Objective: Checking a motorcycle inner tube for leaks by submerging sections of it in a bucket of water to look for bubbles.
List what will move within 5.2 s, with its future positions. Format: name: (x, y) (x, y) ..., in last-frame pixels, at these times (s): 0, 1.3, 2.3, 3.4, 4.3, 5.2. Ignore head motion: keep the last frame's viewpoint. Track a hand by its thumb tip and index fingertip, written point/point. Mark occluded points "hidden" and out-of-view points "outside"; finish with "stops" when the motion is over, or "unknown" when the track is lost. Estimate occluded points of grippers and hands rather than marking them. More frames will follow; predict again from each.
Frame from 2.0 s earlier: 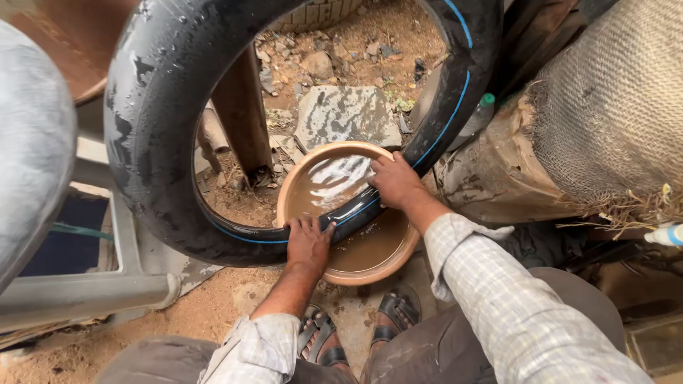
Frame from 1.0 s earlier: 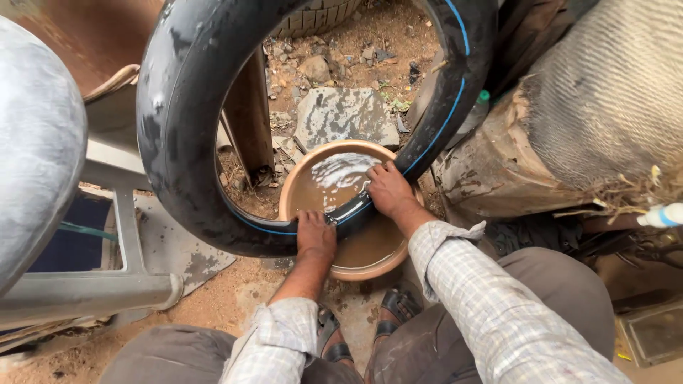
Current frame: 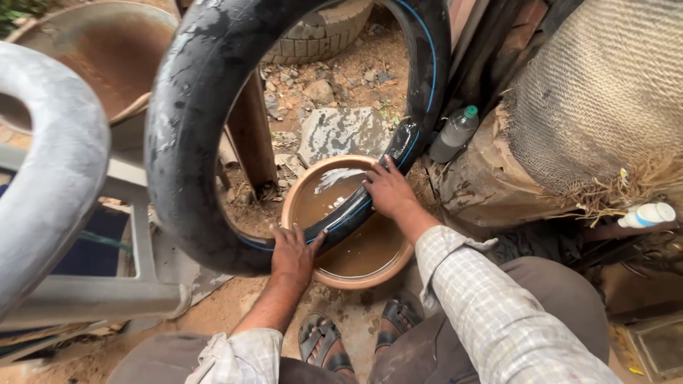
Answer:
black inner tube with blue stripe: (344, 220) (346, 220) (327, 248) (350, 215) (346, 213) (313, 234)
left hand: (310, 259)/(324, 230) (330, 242)/(321, 231) (306, 273)/(294, 248) (324, 243)/(320, 232) (325, 237)/(320, 229) (282, 252)/(264, 236)
right hand: (379, 194)/(365, 181) (365, 197)/(366, 194) (345, 248)/(335, 225) (377, 199)/(373, 191) (370, 192)/(370, 190) (335, 235)/(326, 211)

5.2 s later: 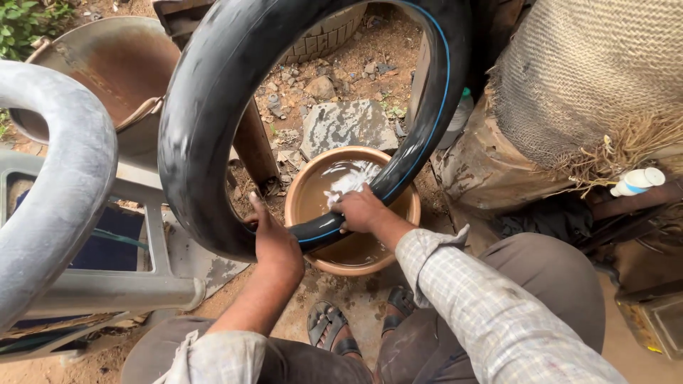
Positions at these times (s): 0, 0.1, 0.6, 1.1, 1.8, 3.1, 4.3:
black inner tube with blue stripe: (320, 229) (323, 228) (352, 214) (350, 217) (352, 218) (348, 231) (350, 224)
left hand: (290, 248)/(272, 233) (292, 250)/(274, 228) (315, 253)/(333, 221) (323, 235)/(331, 223) (334, 231)/(326, 222) (332, 246)/(331, 226) (323, 250)/(322, 223)
right hand: (343, 230)/(333, 207) (346, 223)/(333, 204) (387, 203)/(378, 180) (379, 209)/(375, 190) (376, 206)/(372, 191) (362, 207)/(363, 208) (389, 229)/(393, 235)

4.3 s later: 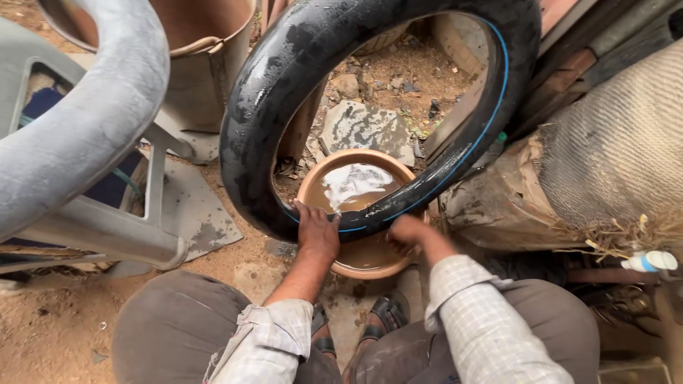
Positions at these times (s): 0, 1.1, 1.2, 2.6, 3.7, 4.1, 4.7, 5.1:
black inner tube with blue stripe: (365, 221) (368, 221) (367, 222) (371, 218) (368, 213) (370, 214) (367, 216) (346, 218)
left hand: (334, 239)/(337, 213) (339, 233)/(340, 210) (337, 234)/(340, 210) (338, 238)/(354, 222) (356, 231)/(353, 219) (353, 231)/(356, 218) (341, 227)/(350, 218) (305, 228)/(297, 205)
right hand: (387, 236)/(389, 243) (391, 196)/(391, 190) (387, 202)/(388, 195) (394, 212)/(404, 186) (391, 190)/(390, 184) (394, 195)/(396, 184) (390, 200)/(393, 191) (381, 203)/(381, 192)

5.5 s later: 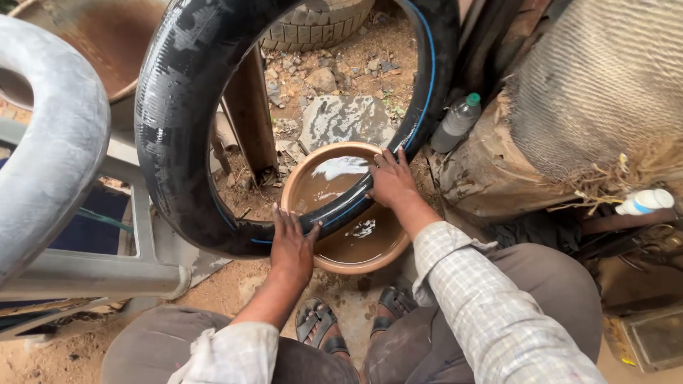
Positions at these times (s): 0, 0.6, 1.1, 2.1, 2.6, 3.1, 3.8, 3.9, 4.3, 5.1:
black inner tube with blue stripe: (341, 210) (346, 210) (350, 209) (347, 213) (315, 232) (352, 214) (350, 217) (350, 217) (347, 215) (345, 219)
left hand: (309, 250)/(319, 220) (320, 239)/(323, 222) (333, 234)/(327, 223) (323, 236)/(324, 226) (285, 244)/(269, 228) (314, 247)/(328, 222) (326, 238)/(319, 227) (327, 237)/(321, 227) (320, 246)/(317, 228) (321, 230)/(310, 226)
right hand: (368, 196)/(372, 166) (370, 196)/(366, 173) (367, 178)/(365, 172) (371, 184)/(369, 174) (333, 234)/(337, 211) (379, 202)/(383, 174) (373, 210)/(370, 183) (374, 210)/(371, 183) (369, 200)/(368, 181) (371, 204)/(372, 185)

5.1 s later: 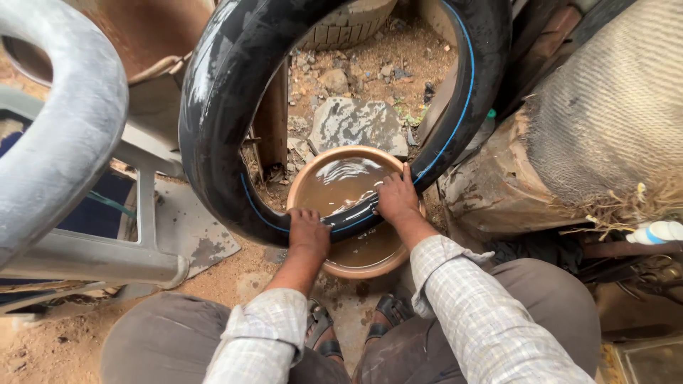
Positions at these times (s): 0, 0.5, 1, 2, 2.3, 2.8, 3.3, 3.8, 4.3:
black inner tube with blue stripe: (352, 220) (348, 223) (354, 216) (359, 214) (358, 213) (358, 218) (322, 226) (354, 217) (355, 218)
left hand: (329, 229)/(317, 224) (300, 244)/(278, 223) (320, 245)/(335, 221) (339, 229)/(336, 226) (340, 235)/(336, 225) (338, 233)/(338, 225) (294, 241)/(281, 225) (319, 244)/(331, 220) (321, 242)/(332, 223)
right hand: (379, 207)/(382, 188) (388, 187)/(385, 170) (377, 204)/(383, 177) (378, 185)/(378, 179) (378, 203)/(379, 177) (382, 190)/(381, 178) (343, 221)/(355, 204) (383, 195)/(389, 167) (375, 206)/(387, 176)

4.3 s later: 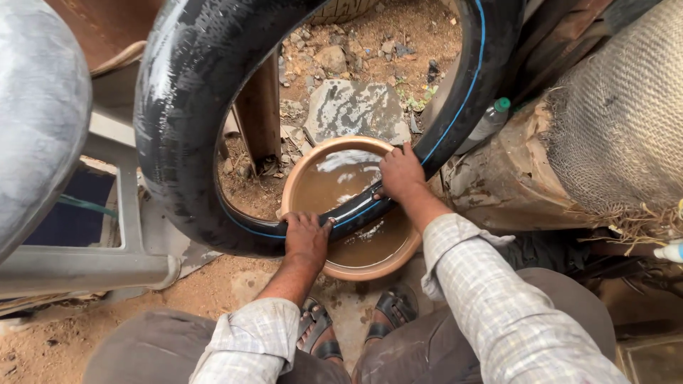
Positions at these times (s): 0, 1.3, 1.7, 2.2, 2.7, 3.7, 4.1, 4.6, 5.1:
black inner tube with blue stripe: (354, 213) (352, 214) (346, 217) (340, 221) (350, 205) (352, 206) (354, 211) (342, 209) (335, 215)
left hand: (317, 241)/(329, 218) (327, 232)/(319, 221) (314, 229)/(313, 217) (288, 250)/(274, 223) (313, 235)/(330, 213) (332, 231)/(325, 220) (332, 233)/(327, 220) (313, 227)/(311, 217) (281, 256)/(285, 218)
right hand: (376, 200)/(388, 166) (378, 184)/(383, 172) (368, 200)/(382, 173) (381, 188)/(391, 164) (377, 190)/(378, 157) (374, 176)/(371, 168) (376, 177)/(372, 168) (365, 198)/(367, 171) (371, 187)/(375, 161)

